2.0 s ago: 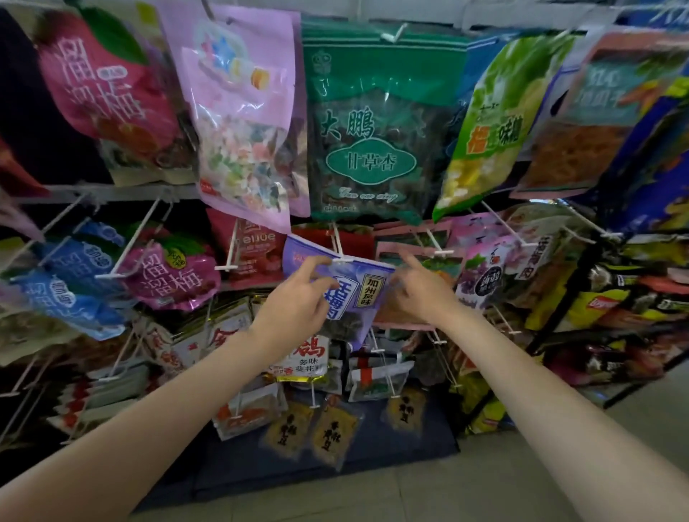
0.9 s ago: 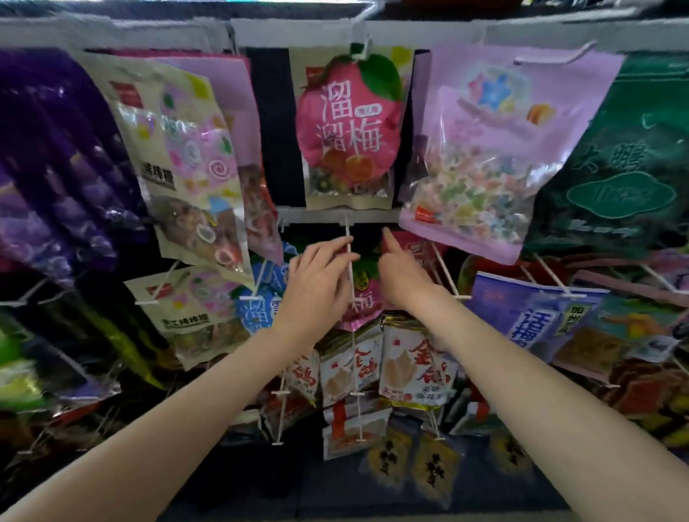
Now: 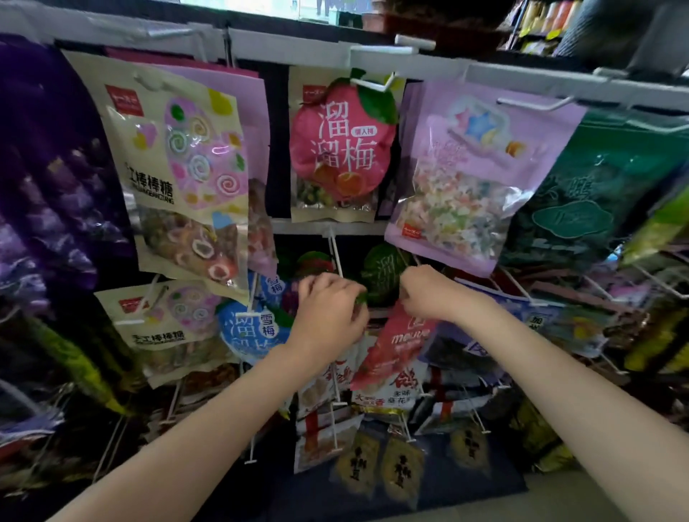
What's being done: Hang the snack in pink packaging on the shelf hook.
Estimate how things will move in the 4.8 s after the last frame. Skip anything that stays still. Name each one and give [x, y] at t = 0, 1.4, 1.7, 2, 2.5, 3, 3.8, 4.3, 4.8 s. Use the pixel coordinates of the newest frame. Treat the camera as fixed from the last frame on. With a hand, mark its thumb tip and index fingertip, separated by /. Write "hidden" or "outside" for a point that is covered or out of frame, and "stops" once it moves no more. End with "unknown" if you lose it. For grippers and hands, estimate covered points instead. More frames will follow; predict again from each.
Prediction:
pink Meijue gummy bag: [396, 344] [104, 317] outside outside outside outside outside stops
cream lollipop bag: [178, 172] [178, 172] [178, 172] [178, 172] [178, 172] [178, 172] [178, 172] [176, 191] [215, 206]
left hand: [368, 296]/[367, 280] [60, 250]/[60, 259] outside outside outside outside outside outside/[40, 182] [135, 205]/[148, 147]
right hand: [412, 298]/[412, 305] [63, 236]/[56, 242] outside outside outside outside [6, 144]/[64, 131] [205, 177]/[239, 166] [231, 133]/[217, 152]

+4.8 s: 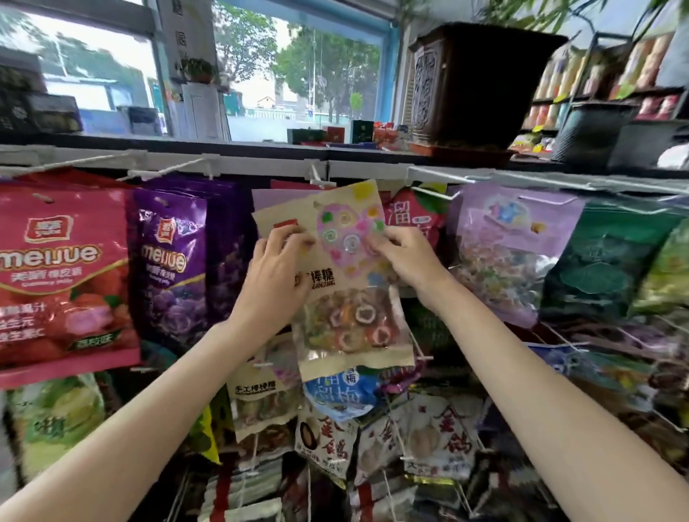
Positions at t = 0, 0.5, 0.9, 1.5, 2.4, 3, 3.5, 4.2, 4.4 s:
cream lollipop bag: [339, 274] [322, 277] [329, 272] [319, 265] [312, 254] stops
round pink plum pouch: [412, 215] [412, 215] [412, 215] [412, 215] [410, 226] [410, 232] [459, 241] [452, 246] [438, 245]
left hand: [298, 275]/[308, 239] [307, 277]/[307, 236] [265, 287]/[285, 243] [279, 308]/[290, 270] [412, 270]/[412, 239] [406, 242]/[401, 217] [441, 201]/[444, 207] [457, 188]/[448, 199] [456, 190]/[455, 201]
right hand: [366, 230]/[356, 241] [340, 250]/[354, 285] [354, 245]/[362, 275] [352, 277]/[357, 272] [439, 255]/[455, 228] [446, 203]/[439, 210] [486, 186]/[481, 196] [493, 196]/[499, 206] [487, 204]/[485, 204]

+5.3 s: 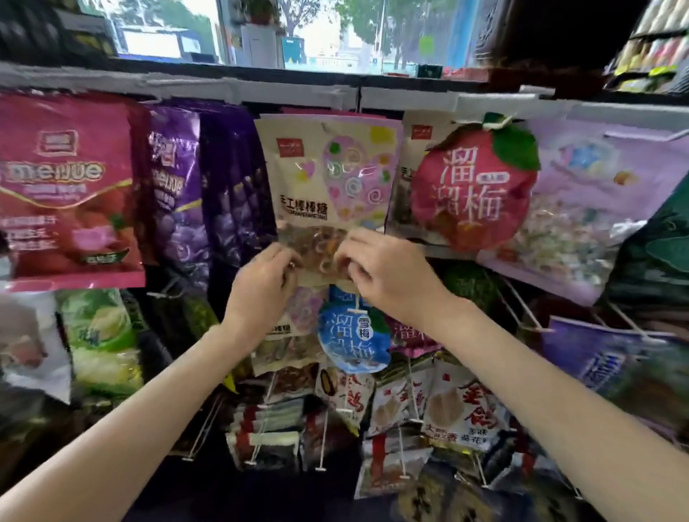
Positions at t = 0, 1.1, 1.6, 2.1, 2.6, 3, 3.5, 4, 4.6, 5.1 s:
cream lollipop bag: [291, 334] [281, 348] [280, 374] [340, 410] [390, 402] [405, 407] [422, 403] [406, 412] [415, 411] [429, 353]
round magenta plum pouch: [412, 334] [412, 334] [412, 334] [412, 334] [412, 334] [414, 326] [446, 341] [426, 345] [511, 379] [539, 400]
left hand: [287, 269]/[296, 264] [239, 327]/[249, 304] [240, 334]/[247, 317] [320, 327]/[324, 325] [399, 354]/[396, 357] [416, 354]/[414, 355] [430, 356]/[428, 355] [414, 368]/[412, 369] [420, 353]/[421, 354] [426, 310]/[425, 311]
right hand: [352, 252]/[342, 257] [294, 327]/[291, 318] [296, 343]/[286, 348] [332, 329]/[339, 327] [464, 321]/[454, 307] [430, 301]/[430, 296] [439, 318]/[434, 311] [434, 312]/[433, 310] [481, 330]/[483, 343] [502, 353]/[510, 354]

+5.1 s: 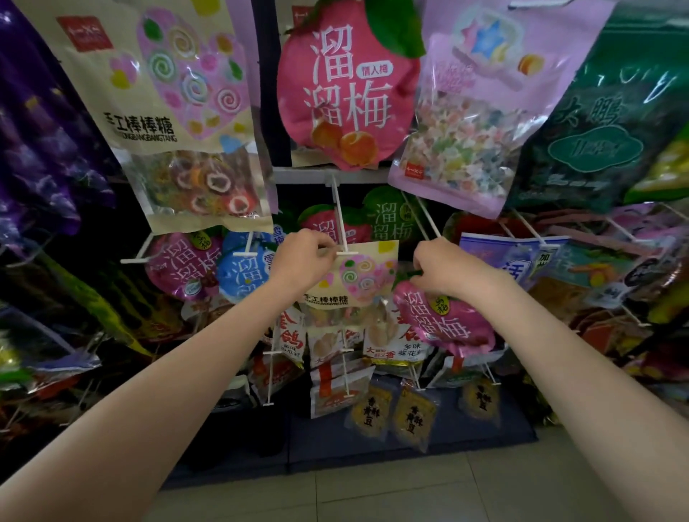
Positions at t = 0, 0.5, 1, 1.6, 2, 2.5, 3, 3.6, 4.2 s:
cream lollipop bag: [167, 113] [167, 113] [167, 113] [167, 113] [167, 113] [167, 113] [166, 122] [141, 80] [165, 138]
cream lollipop bag: [348, 285] [346, 280] [334, 280] stops
round magenta plum pouch: [444, 317] [401, 328] [230, 344] [203, 309] [221, 295] [204, 309] [184, 291] stops
left hand: [333, 242]/[335, 244] [331, 249]/[330, 234] [185, 299]/[187, 301] [138, 262]/[141, 261] [162, 251]/[167, 251] [103, 263]/[128, 252] [47, 126]/[30, 72] [125, 176]/[89, 64] [85, 4]/outside
right hand: [410, 277]/[419, 277] [389, 288]/[397, 289] [192, 294]/[197, 294] [158, 257]/[159, 255] [175, 248]/[175, 248] [172, 236]/[177, 251] [195, 98]/[261, 71] [120, 52]/outside [88, 68]/outside

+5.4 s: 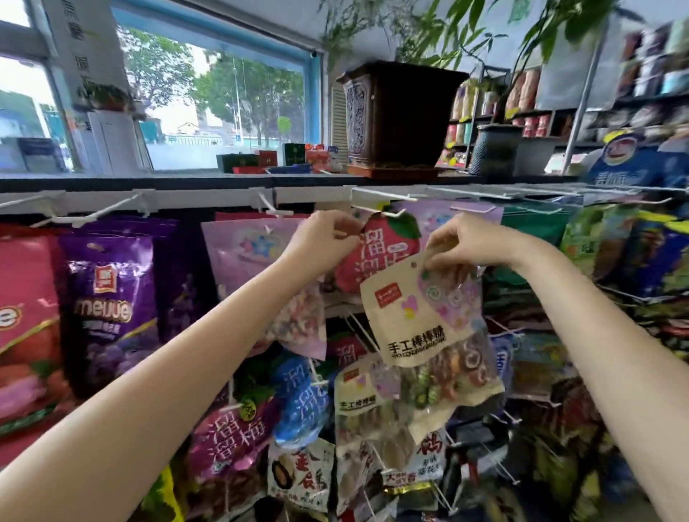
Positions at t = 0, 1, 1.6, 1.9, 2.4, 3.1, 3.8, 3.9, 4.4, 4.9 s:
cream lollipop bag: [431, 334] [476, 288] [422, 277] [416, 274] [404, 269] [386, 262] stops
round pink plum pouch: [377, 250] [329, 310] [338, 309] [377, 275] [386, 269] [382, 257] [382, 257] [382, 257] [382, 257] [397, 261]
cream lollipop bag: [368, 404] [368, 404] [368, 404] [368, 404] [368, 404] [374, 391] [382, 407] [392, 411] [398, 404] [355, 380]
left hand: [358, 238]/[364, 228] [374, 242]/[371, 242] [376, 233]/[375, 234] [397, 207]/[392, 210] [399, 204]/[397, 207] [369, 374]/[361, 356] [376, 394]/[375, 366] [381, 385]/[378, 362] [383, 334]/[383, 346] [357, 314]/[350, 325]
right hand: [423, 266]/[422, 263] [443, 224]/[451, 223] [403, 209]/[402, 208] [420, 201]/[417, 207] [410, 211]/[404, 214] [396, 355]/[376, 333] [391, 365]/[381, 361] [395, 365]/[387, 364] [425, 234]/[426, 216] [411, 212]/[410, 214]

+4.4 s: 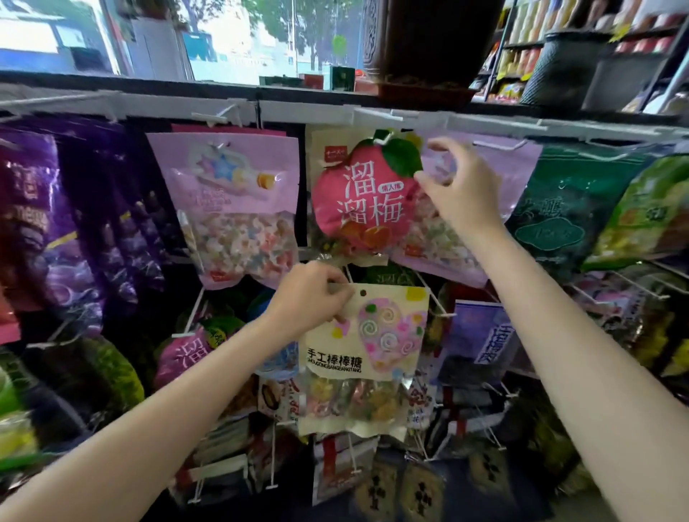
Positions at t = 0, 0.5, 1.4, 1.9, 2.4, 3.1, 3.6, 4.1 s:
round pink plum pouch: [366, 197] [379, 202] [371, 354] [367, 341] [361, 340] [353, 339] stops
cream lollipop bag: [361, 361] [310, 331] [320, 399] [318, 402] [334, 363] [386, 211] [369, 199] [371, 197]
lilac star candy bag: [231, 205] [231, 205] [231, 205] [231, 205] [231, 205] [231, 205] [231, 205] [250, 208]
left hand: [349, 285]/[347, 298] [317, 258]/[307, 270] [320, 349]/[311, 361] [323, 340]/[318, 350] [334, 298]/[332, 307] [374, 126]/[381, 134] [341, 202]/[356, 153] [243, 219]/[240, 177]
right hand: [417, 169]/[424, 146] [402, 138]/[397, 140] [372, 326]/[370, 326] [371, 324]/[364, 324] [378, 271]/[370, 275] [394, 127]/[395, 125] [398, 175]/[398, 151] [271, 184]/[289, 174]

